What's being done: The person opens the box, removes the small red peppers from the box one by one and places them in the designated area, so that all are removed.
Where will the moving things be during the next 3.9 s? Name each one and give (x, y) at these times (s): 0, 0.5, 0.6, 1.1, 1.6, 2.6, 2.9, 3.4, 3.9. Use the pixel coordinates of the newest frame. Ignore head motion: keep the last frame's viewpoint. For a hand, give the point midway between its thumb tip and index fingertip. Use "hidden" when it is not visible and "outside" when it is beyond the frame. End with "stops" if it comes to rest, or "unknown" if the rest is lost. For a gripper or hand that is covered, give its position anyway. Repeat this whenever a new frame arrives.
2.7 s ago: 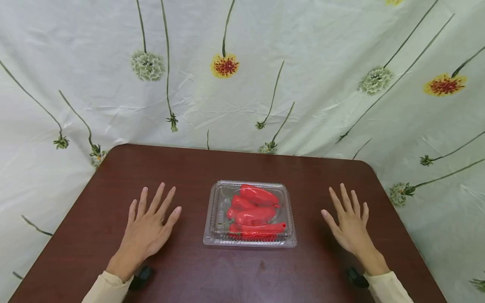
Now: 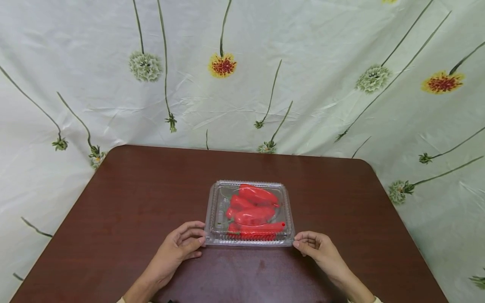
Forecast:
left hand: (196, 232) (197, 234) (198, 235) (202, 236) (202, 234) (196, 226) (196, 222) (196, 211) (198, 193)
right hand: (284, 242) (283, 242) (284, 242) (283, 242) (283, 241) (288, 233) (288, 230) (290, 219) (294, 196)

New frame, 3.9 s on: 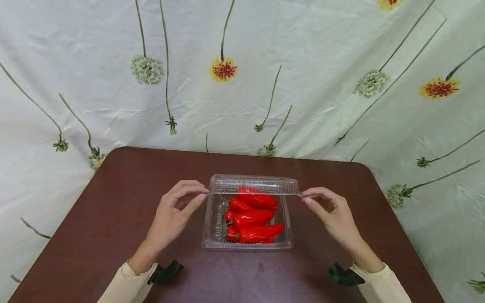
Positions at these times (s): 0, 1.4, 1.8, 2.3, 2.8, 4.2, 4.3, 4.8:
left hand: (197, 195) (202, 162) (202, 161) (203, 161) (207, 165) (207, 171) (207, 172) (200, 177)
right hand: (293, 199) (288, 161) (286, 160) (283, 161) (275, 168) (269, 179) stops

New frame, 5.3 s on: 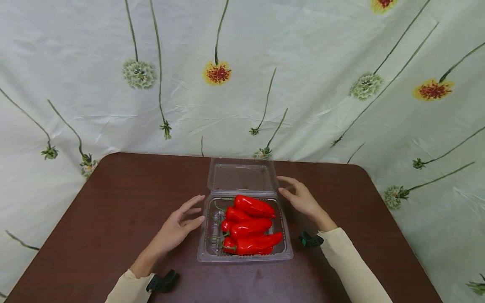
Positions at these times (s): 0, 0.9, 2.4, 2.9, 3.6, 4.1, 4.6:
left hand: (196, 206) (203, 230) stops
right hand: (268, 183) (258, 195) (237, 248) (236, 251) (235, 249) (239, 243) (243, 236)

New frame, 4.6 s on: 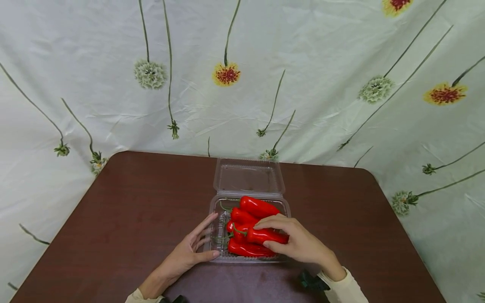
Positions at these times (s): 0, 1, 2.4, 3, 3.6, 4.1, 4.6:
small red pepper: (268, 237) (291, 211) (309, 206) stops
right hand: (249, 237) (272, 208) (291, 197) stops

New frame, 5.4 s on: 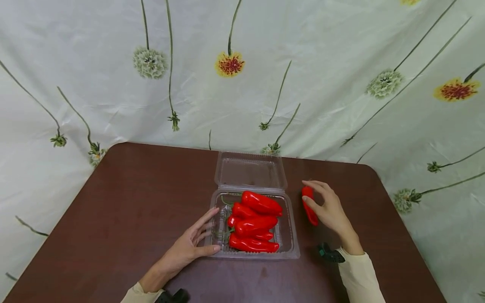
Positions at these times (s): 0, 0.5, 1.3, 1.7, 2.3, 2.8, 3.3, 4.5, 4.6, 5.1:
small red pepper: (255, 224) (255, 224) (255, 227) (255, 226) (256, 227) (255, 228) (258, 231) (271, 216) (272, 215) (284, 211)
right hand: (293, 191) (275, 201) (245, 228) (244, 229) (243, 229) (244, 230) (243, 232) (255, 214) (256, 213) (266, 203)

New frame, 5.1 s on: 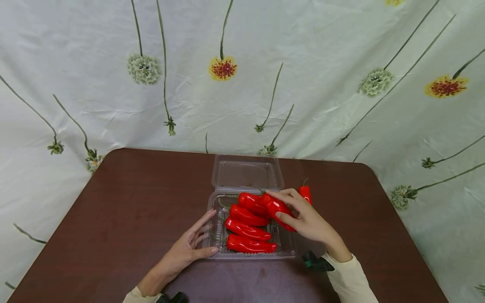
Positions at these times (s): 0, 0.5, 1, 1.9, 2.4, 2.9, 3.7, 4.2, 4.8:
small red pepper: (280, 211) (296, 203) (315, 196) (323, 200) (321, 204) stops
right hand: (261, 204) (278, 193) (297, 185) (309, 189) (307, 193) stops

